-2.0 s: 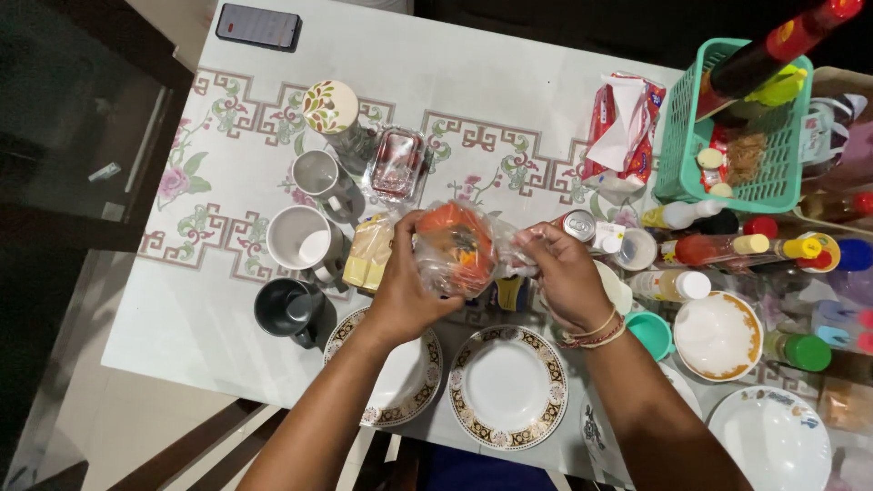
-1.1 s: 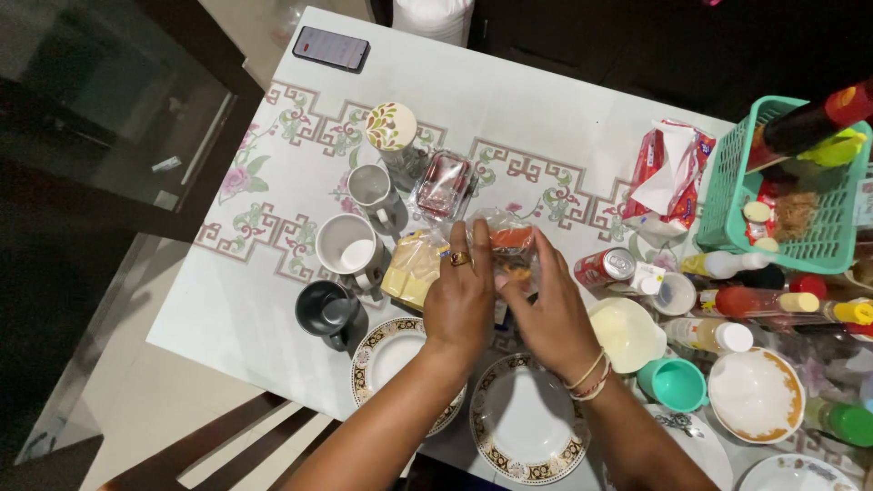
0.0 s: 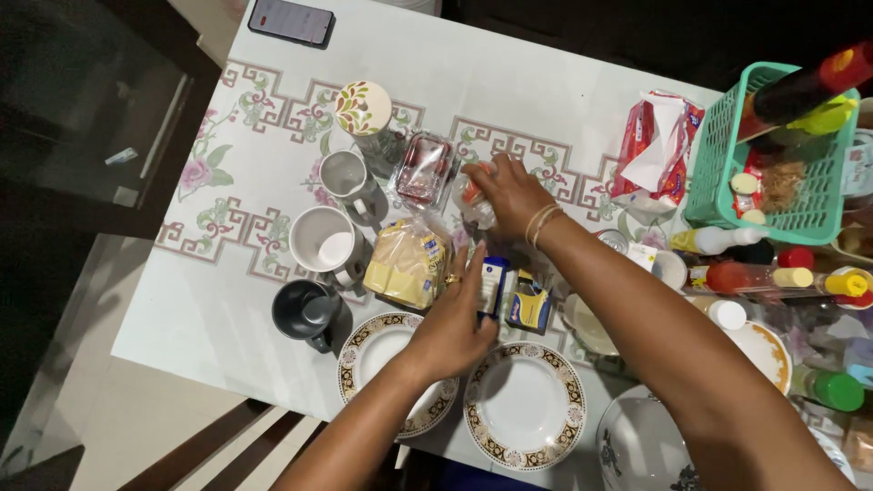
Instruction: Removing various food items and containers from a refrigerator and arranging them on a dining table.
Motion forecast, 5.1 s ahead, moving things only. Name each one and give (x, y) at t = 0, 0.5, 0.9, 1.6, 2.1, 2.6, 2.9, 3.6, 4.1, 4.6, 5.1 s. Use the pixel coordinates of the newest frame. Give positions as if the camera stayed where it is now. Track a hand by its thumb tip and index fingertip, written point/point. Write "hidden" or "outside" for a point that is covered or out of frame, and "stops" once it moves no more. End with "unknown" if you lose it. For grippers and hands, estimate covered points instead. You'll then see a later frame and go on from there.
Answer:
clear plastic bag of orange vegetables: (476, 199) (469, 191) (467, 189) (486, 182) stops
plastic bag with pink-netted fruit: hidden hidden hidden outside outside outside (803, 476) outside outside outside outside
left hand: (487, 322)/(472, 239) (486, 324)/(470, 253) (491, 339)/(481, 271) outside outside outside outside outside outside outside outside
right hand: (487, 222)/(466, 165) (494, 218)/(466, 157) (493, 206)/(467, 144) outside outside outside outside outside outside outside outside

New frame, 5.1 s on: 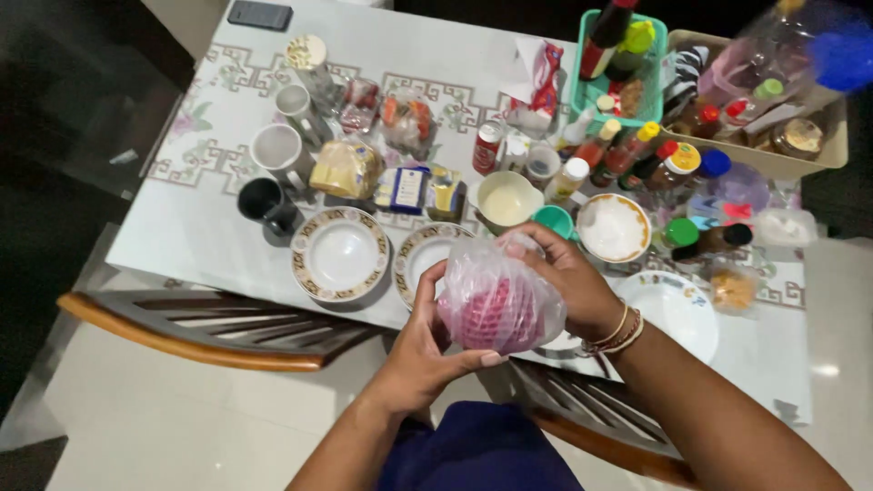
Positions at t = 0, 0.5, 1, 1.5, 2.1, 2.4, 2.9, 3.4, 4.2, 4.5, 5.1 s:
plastic bag with pink-netted fruit: (498, 300) (357, 261) (343, 174) (417, 58) (434, 117) (430, 120) (435, 127) stops
left hand: (495, 358)/(461, 258) (345, 307)/(329, 236) (346, 215)/(333, 159) (393, 147)/(365, 99) (393, 145)/(376, 114) (392, 150)/(374, 119) (393, 155)/(378, 121) (398, 203)/(389, 161) (602, 300)/(599, 246) (727, 327)/(711, 283) (739, 310)/(715, 275)
right hand: (511, 249)/(499, 228) (382, 251)/(377, 218) (395, 150)/(377, 148) (426, 72)/(445, 46) (444, 121)/(430, 104) (444, 118)/(427, 106) (448, 108)/(437, 86) (423, 130)/(428, 98) (621, 313)/(639, 263) (738, 321)/(752, 285) (731, 232)/(752, 187)

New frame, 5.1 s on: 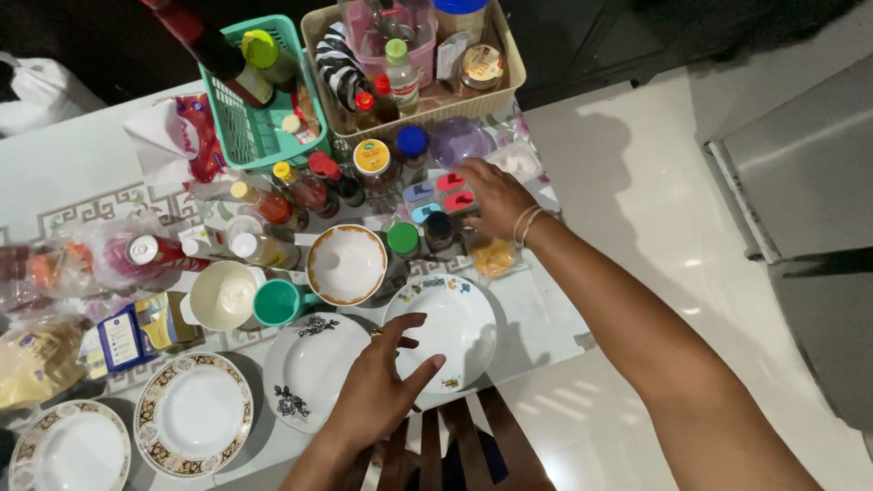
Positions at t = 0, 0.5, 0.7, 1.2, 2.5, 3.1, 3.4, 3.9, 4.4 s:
popsicle mold with blue and red lids: (439, 199) (439, 201) (442, 192) (425, 174) outside outside outside outside (3, 217)
left hand: (441, 361)/(422, 320) (420, 365)/(399, 326) (420, 365)/(399, 327) (351, 407)/(330, 353) outside outside outside outside outside
right hand: (468, 220)/(457, 169) (453, 200)/(418, 172) (459, 202)/(427, 164) (441, 194)/(400, 137) outside outside outside outside outside

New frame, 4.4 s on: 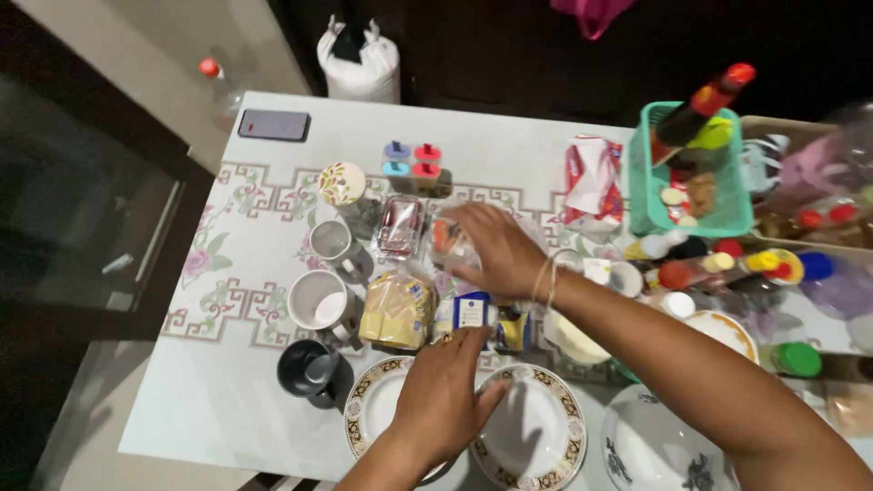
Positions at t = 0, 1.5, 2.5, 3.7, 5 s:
small clear container of orange food: hidden (847, 409) outside outside (444, 176)
left hand: (507, 386)/(488, 330) outside outside outside (464, 305)/(437, 267)
right hand: (454, 268)/(446, 209) (810, 407)/(849, 392) outside outside (448, 172)/(458, 175)

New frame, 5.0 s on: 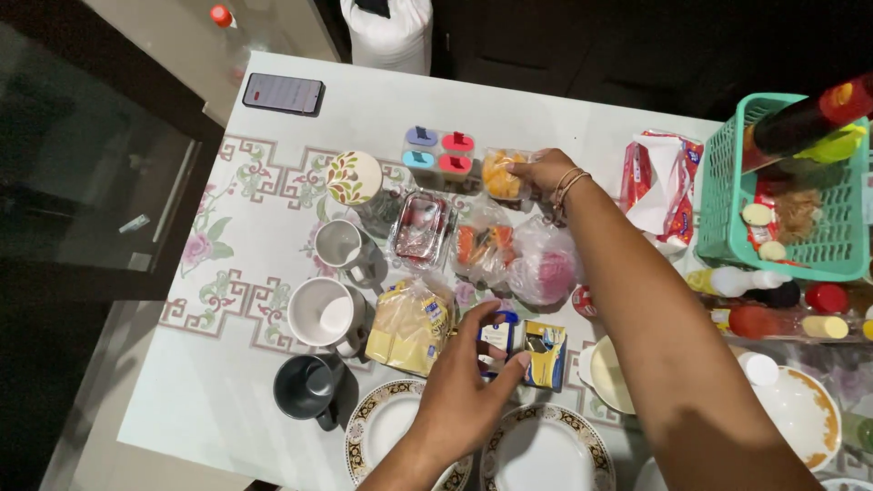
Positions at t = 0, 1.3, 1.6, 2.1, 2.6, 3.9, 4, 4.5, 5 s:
small clear container of white food: outside outside outside outside outside outside outside (668, 391) (552, 191)
left hand: (526, 360)/(495, 303) (557, 409)/(530, 336) outside/(618, 479) outside outside outside outside outside outside
right hand: (507, 167)/(518, 170) (570, 203)/(593, 181) (666, 478)/(681, 423) outside outside outside outside outside/(746, 458) (570, 233)/(574, 187)

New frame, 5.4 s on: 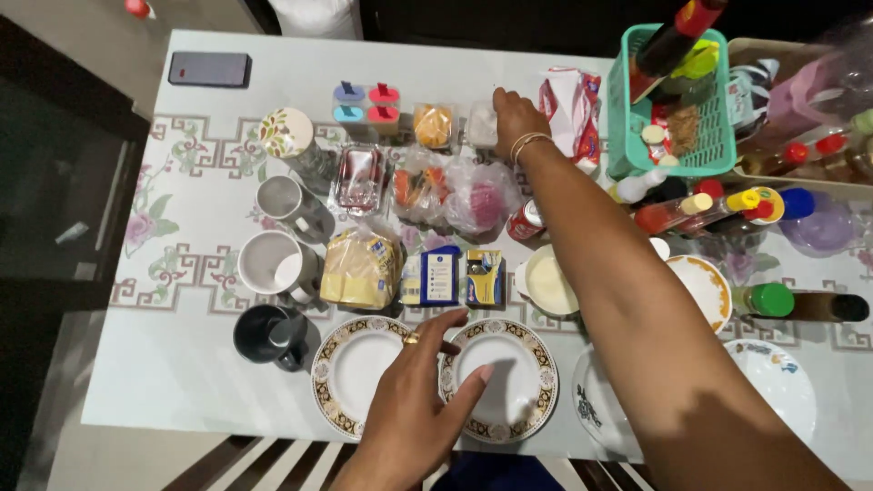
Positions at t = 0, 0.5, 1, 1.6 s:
left hand: (486, 370)/(459, 310) (475, 353)/(452, 297) (464, 371)/(441, 313) outside
right hand: (504, 139)/(499, 102) (501, 136)/(494, 109) (493, 134)/(499, 86) outside/(705, 478)

